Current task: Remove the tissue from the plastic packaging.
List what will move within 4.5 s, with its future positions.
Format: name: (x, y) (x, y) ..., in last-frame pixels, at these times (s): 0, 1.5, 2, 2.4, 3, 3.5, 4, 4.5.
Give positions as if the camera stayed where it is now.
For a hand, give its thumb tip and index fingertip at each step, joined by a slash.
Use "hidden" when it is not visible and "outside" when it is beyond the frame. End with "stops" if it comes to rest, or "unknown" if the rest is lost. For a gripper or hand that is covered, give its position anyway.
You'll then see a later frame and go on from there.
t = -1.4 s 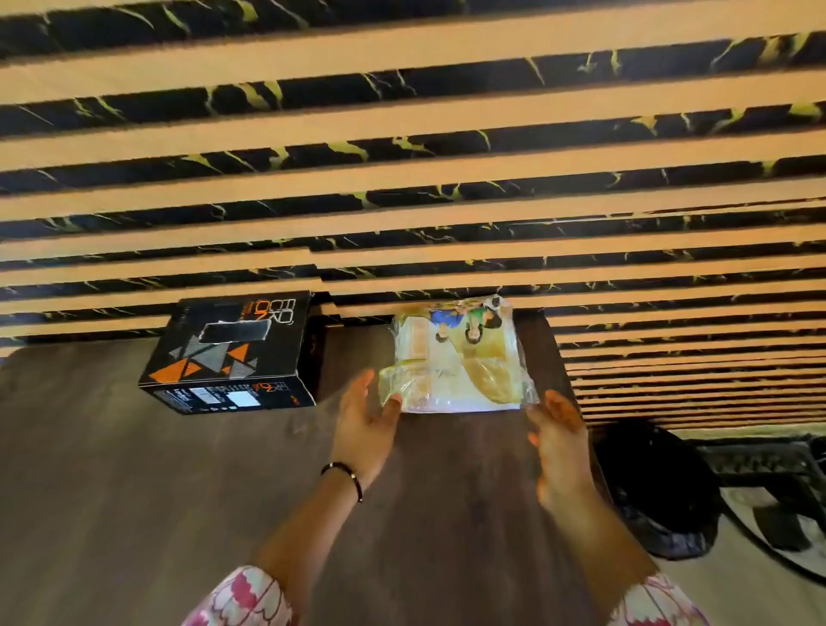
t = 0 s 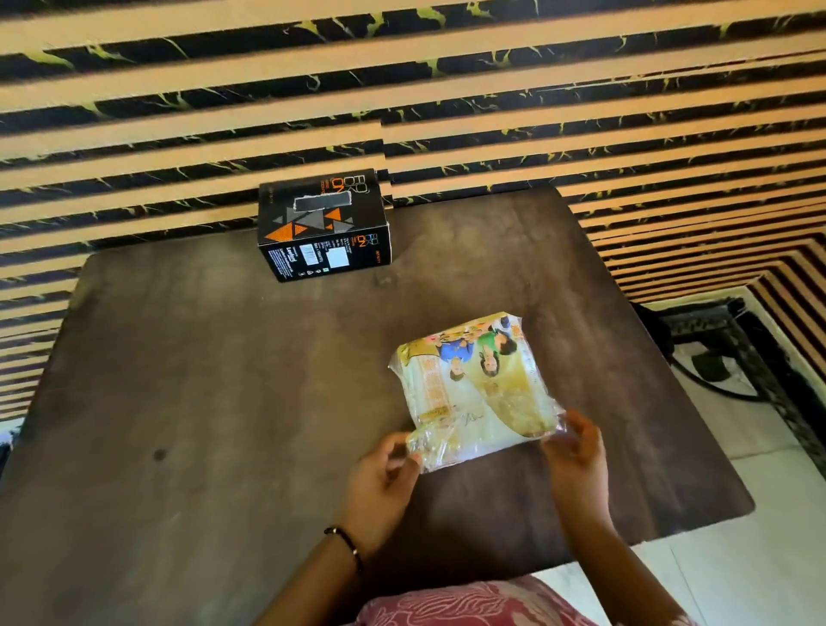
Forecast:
clear printed plastic tissue wrapper: (474, 391) (472, 385) (478, 358) (483, 373) (492, 377) (509, 387) (504, 392) (502, 401)
stack of white tissues with orange border: (474, 394) (473, 388) (480, 359) (479, 362) (488, 364) (500, 377) (498, 388) (495, 400)
left hand: (425, 454)/(425, 443) (481, 435)/(457, 367) (510, 418)/(473, 355) (518, 457)/(498, 413) (489, 384)/(496, 383) (479, 370)/(449, 334) (455, 401)/(416, 361) (415, 391)/(409, 391)
right hand: (541, 435)/(561, 411) (500, 402)/(498, 410) (536, 414)/(531, 411) (550, 446)/(525, 446) (529, 459)/(505, 429) (524, 437)/(519, 419) (509, 399)/(507, 379) (523, 408)/(514, 373)

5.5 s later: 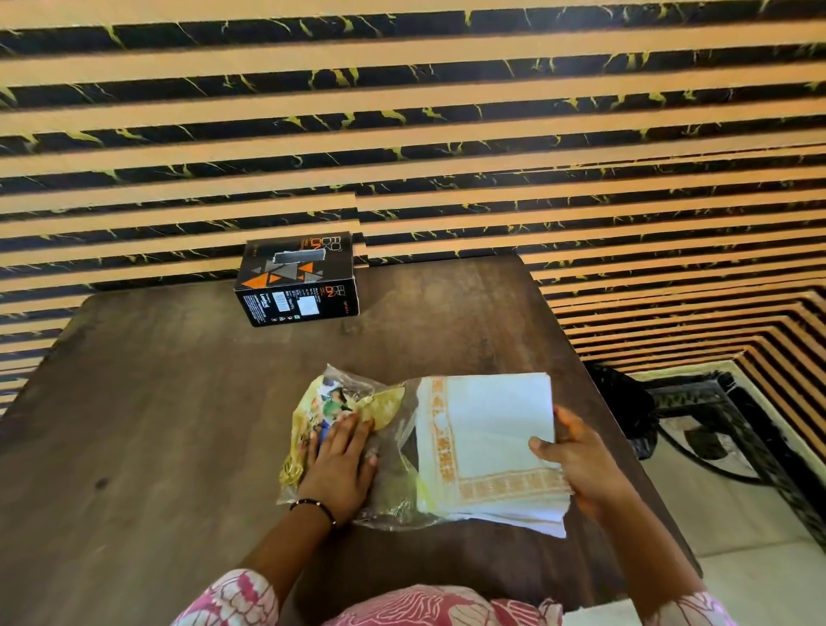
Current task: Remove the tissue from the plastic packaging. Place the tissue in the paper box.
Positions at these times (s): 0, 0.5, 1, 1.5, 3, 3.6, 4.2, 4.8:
clear printed plastic tissue wrapper: (364, 449) (364, 447) (358, 445) (294, 471) (70, 466) (46, 471) stops
stack of white tissues with orange border: (492, 449) (549, 408) (535, 409) stops
black paper box with orange triangles: (297, 279) (297, 279) (297, 279) (297, 279) (297, 279) (297, 279) (296, 277) (291, 361)
left hand: (373, 453)/(367, 414) (356, 456)/(347, 417) (357, 450)/(339, 418) (276, 481)/(256, 480) (38, 514)/(34, 474) (213, 343)/(205, 316) (260, 300)/(242, 289) (231, 420)/(201, 391)
right hand: (525, 440)/(523, 409) (557, 439)/(565, 420) (509, 474)/(512, 477) (350, 518)/(352, 475) (91, 498)/(91, 460) (297, 348)/(303, 329) (336, 290)/(344, 276) (349, 415)/(353, 379)

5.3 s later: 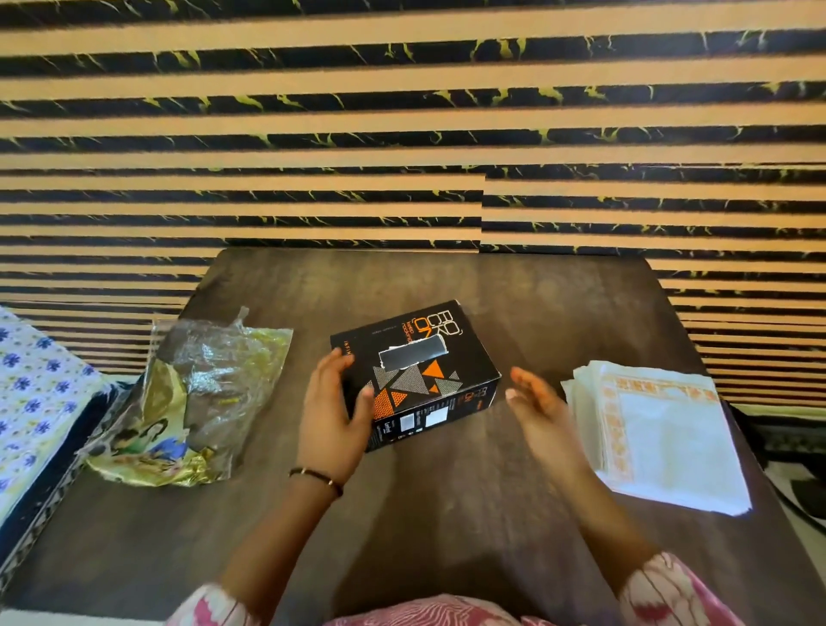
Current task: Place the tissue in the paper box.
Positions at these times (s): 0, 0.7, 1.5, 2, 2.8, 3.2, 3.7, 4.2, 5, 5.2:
black paper box with orange triangles: (414, 372) (403, 408) (398, 426) stops
left hand: (368, 386)/(352, 355) (441, 382)/(422, 334) (439, 402)/(419, 350) (439, 402)/(419, 350) (437, 401)/(419, 350) (439, 402)/(421, 351) (439, 401)/(419, 350) (496, 460)/(468, 380) (495, 485)/(477, 384) (491, 487)/(478, 384)
right hand: (506, 389)/(509, 365) (489, 429)/(482, 409) (484, 429)/(476, 418) (483, 424)/(489, 408) (529, 490)/(548, 428) (507, 499)/(525, 443) (521, 502)/(503, 522) (488, 520)/(466, 523) (488, 409)/(488, 381) (486, 391)/(475, 365)

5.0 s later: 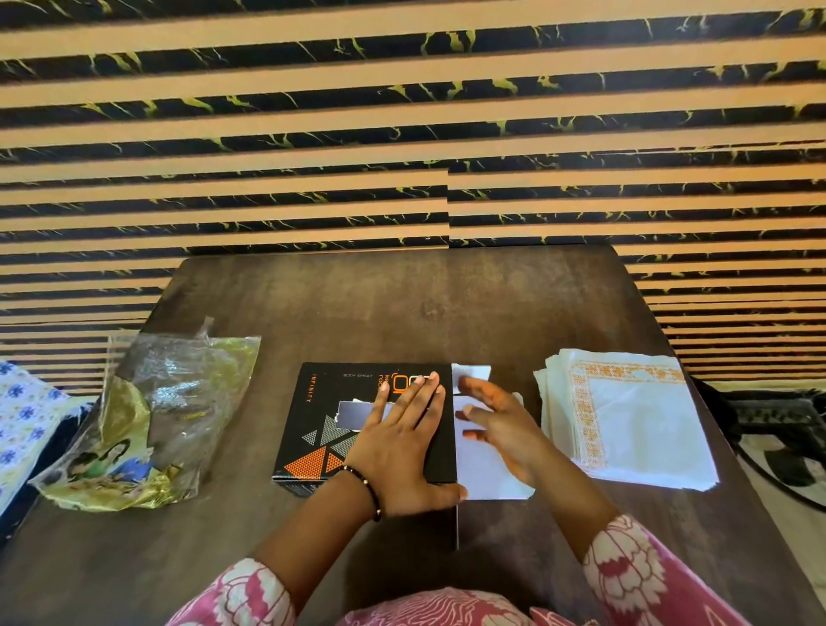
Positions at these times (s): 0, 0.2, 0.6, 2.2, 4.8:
stack of white tissues with orange border: (626, 417) (626, 417) (626, 417) (628, 417) (536, 375)
left hand: (467, 481)/(445, 380) (462, 484)/(445, 381) (457, 483)/(446, 380) (514, 459)/(507, 389) unknown
right hand: (459, 405)/(458, 377) (457, 387)/(445, 362) (445, 393)/(439, 365) (560, 443)/(603, 395) (495, 456)/(528, 369)

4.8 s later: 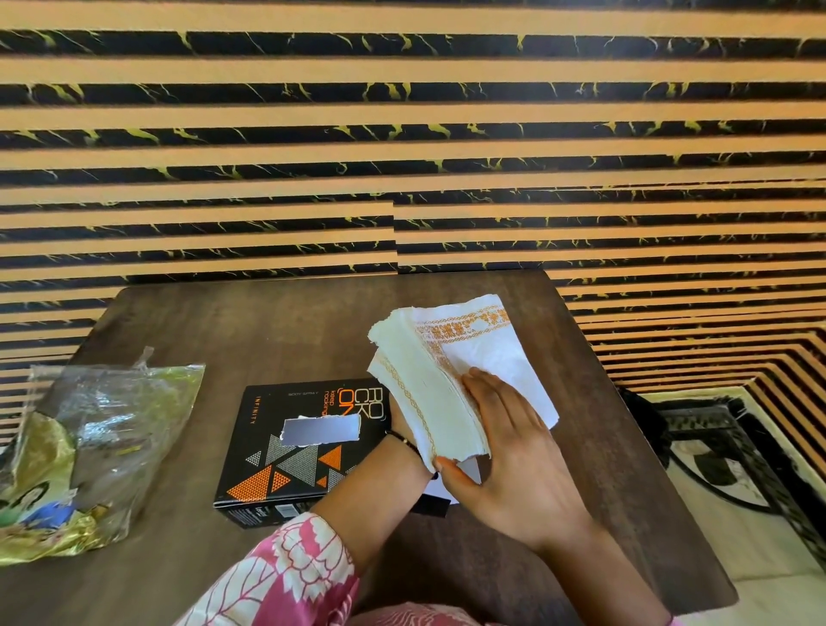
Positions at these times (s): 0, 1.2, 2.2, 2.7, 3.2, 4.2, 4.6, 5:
stack of white tissues with orange border: (465, 378) hidden (457, 387) (456, 380) (486, 410) (471, 476) (465, 498) (469, 471)
black paper box with orange triangles: (312, 450) (312, 450) (312, 450) (312, 450) (312, 450) (316, 451) (293, 462) (293, 461)

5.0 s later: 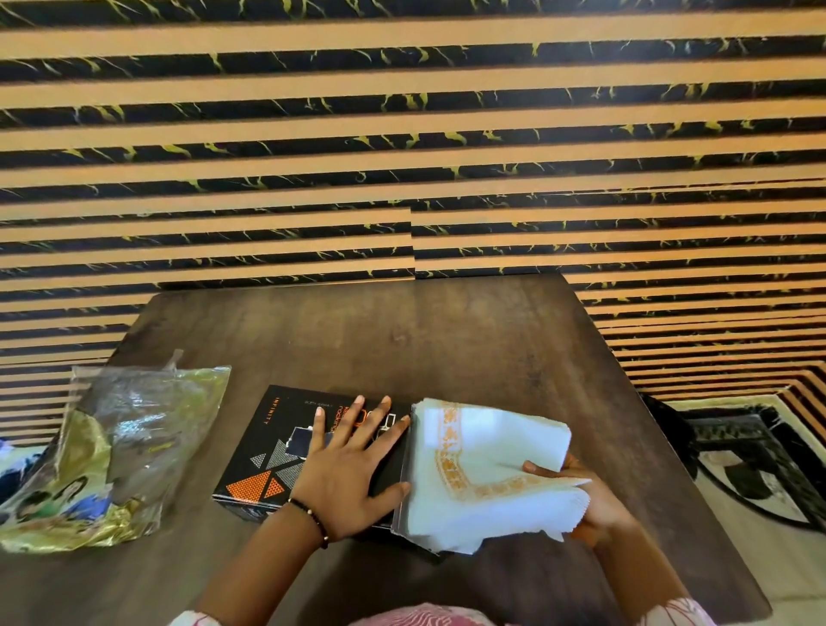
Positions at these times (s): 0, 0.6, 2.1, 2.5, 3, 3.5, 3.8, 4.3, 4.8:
stack of white tissues with orange border: (488, 472) (474, 503) (464, 486) (463, 489) (460, 492) (449, 489) (445, 480) (427, 479) (414, 475)
left hand: (409, 478)/(405, 410) (409, 479)/(405, 407) (420, 422)/(406, 377) (415, 418)/(425, 400) (414, 426)/(398, 383) (398, 429)/(386, 390) stops
right hand: (520, 469)/(511, 448) (492, 497)/(486, 464) (486, 459)/(487, 452) (511, 444)/(489, 450) (484, 455)/(482, 444) (468, 464)/(469, 426) (475, 448)/(480, 440) (442, 442)/(446, 428) (457, 449)/(427, 455)

